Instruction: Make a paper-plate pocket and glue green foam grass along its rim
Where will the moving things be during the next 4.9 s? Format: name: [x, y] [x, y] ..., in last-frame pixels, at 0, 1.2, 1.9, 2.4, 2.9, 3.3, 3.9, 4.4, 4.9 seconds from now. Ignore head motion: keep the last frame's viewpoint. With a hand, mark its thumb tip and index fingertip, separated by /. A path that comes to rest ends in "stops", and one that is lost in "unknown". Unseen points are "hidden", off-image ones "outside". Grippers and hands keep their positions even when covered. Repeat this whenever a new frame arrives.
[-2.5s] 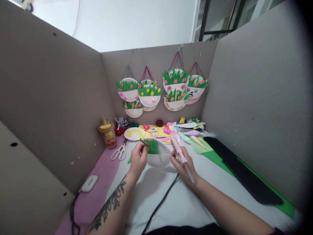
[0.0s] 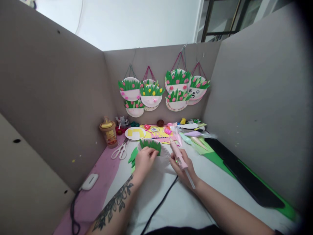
pink hot glue gun: [179, 156] [183, 148] [177, 150] [183, 147] [180, 146] [179, 146] hidden hidden [175, 153]
white paper-plate pocket with green grass: [155, 157] [156, 156] [156, 163] [161, 161] stops
green foam grass blade: hidden hidden hidden hidden hidden hidden [140, 151] [140, 146] [153, 149]
left hand: [157, 151]/[157, 155] [159, 154]/[158, 155] [162, 165]/[161, 169] [133, 152]/[131, 153] [134, 152]/[132, 153] [136, 152]/[135, 152] [137, 156]/[136, 155] [136, 151]/[135, 152] [155, 151]/[153, 152]
right hand: [171, 160]/[173, 155] [172, 155]/[174, 155] [172, 159]/[173, 160] [176, 155]/[178, 155] [175, 152]/[175, 149] [173, 153]/[172, 150] unknown

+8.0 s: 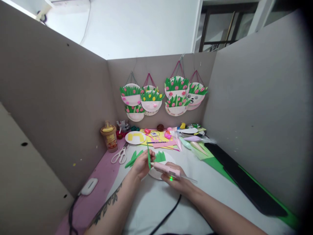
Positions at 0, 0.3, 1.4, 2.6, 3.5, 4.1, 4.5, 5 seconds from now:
pink hot glue gun: [168, 171] [167, 172] [180, 154] [178, 163] stops
white paper-plate pocket with green grass: [159, 167] [159, 167] [159, 167] [158, 159] [154, 160] stops
green foam grass blade: [149, 157] [148, 157] [152, 158] [148, 149] hidden hidden hidden hidden
left hand: [153, 153]/[150, 154] [152, 152]/[149, 153] [153, 156]/[150, 156] [149, 153]/[151, 154] [157, 158]/[158, 160] [156, 158]/[157, 162] [157, 157]/[157, 161] [157, 157]/[155, 162]
right hand: [163, 175]/[165, 177] [163, 177]/[163, 179] [175, 159]/[173, 155] [171, 163]/[173, 157] stops

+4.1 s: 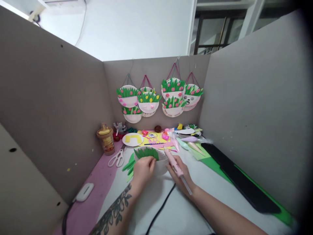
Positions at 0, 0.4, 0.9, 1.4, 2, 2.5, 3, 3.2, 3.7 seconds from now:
pink hot glue gun: [175, 164] [175, 166] [175, 165] [175, 161] [184, 151] [182, 152] [185, 150] [184, 150] [182, 151]
white paper-plate pocket with green grass: [151, 163] [151, 163] [150, 162] [151, 164] [161, 154] [159, 161] [160, 157] [163, 157] [164, 160]
left hand: [154, 160]/[155, 164] [154, 159]/[154, 163] [155, 159]/[152, 164] [154, 161]/[152, 165] [133, 156]/[132, 158] [131, 160]/[130, 161] [152, 162]/[147, 147] [157, 164]/[153, 149] [163, 171]/[160, 152]
right hand: [168, 165]/[169, 160] [168, 165]/[169, 160] [168, 165]/[169, 159] [168, 165]/[168, 156] [175, 156]/[175, 157] [173, 157]/[173, 155] [174, 154]/[176, 149] unknown

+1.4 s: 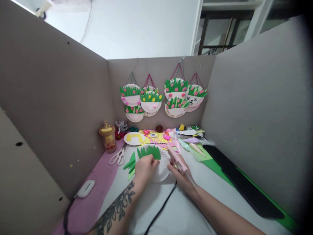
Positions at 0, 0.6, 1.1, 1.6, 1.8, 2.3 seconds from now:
pink hot glue gun: [178, 161] [186, 152] [184, 152] [187, 151] [186, 151] [184, 152]
white paper-plate pocket with green grass: [153, 163] [163, 154] [161, 160] [162, 157] [165, 157] [166, 160]
left hand: [156, 160]/[153, 164] [135, 155]/[133, 156] [133, 159]/[131, 160] [153, 161]/[149, 147] [159, 163]/[155, 149] [165, 171]/[162, 152]
right hand: [170, 165]/[170, 156] [177, 157]/[177, 157] [175, 158]/[175, 155] [176, 154]/[177, 150] unknown

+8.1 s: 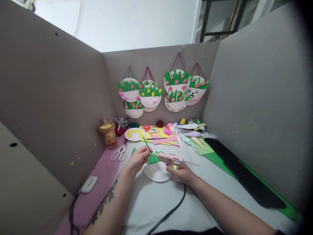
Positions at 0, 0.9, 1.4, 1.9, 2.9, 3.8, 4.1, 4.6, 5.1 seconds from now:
pink hot glue gun: [172, 161] [171, 162] [170, 164] [169, 164] [179, 150] [181, 148] [181, 147] [181, 157] [181, 159]
white paper-plate pocket with green grass: [158, 167] [158, 167] [158, 167] [158, 167] [158, 166] [159, 160] [159, 158] [156, 159] [155, 159]
green foam grass blade: [149, 149] [149, 150] [146, 147] [145, 147] [145, 151] [138, 141] [146, 143] [149, 148] [149, 146]
left hand: [153, 149]/[151, 153] [152, 149]/[151, 153] [149, 147]/[148, 150] [148, 147]/[147, 149] [149, 152]/[144, 153] [138, 142]/[138, 146] [147, 146]/[146, 151] [151, 151]/[153, 153] [151, 149]/[153, 152]
right hand: [165, 168]/[163, 160] [165, 170]/[159, 159] [165, 172]/[157, 161] [164, 174]/[157, 163] [173, 159]/[174, 157] unknown

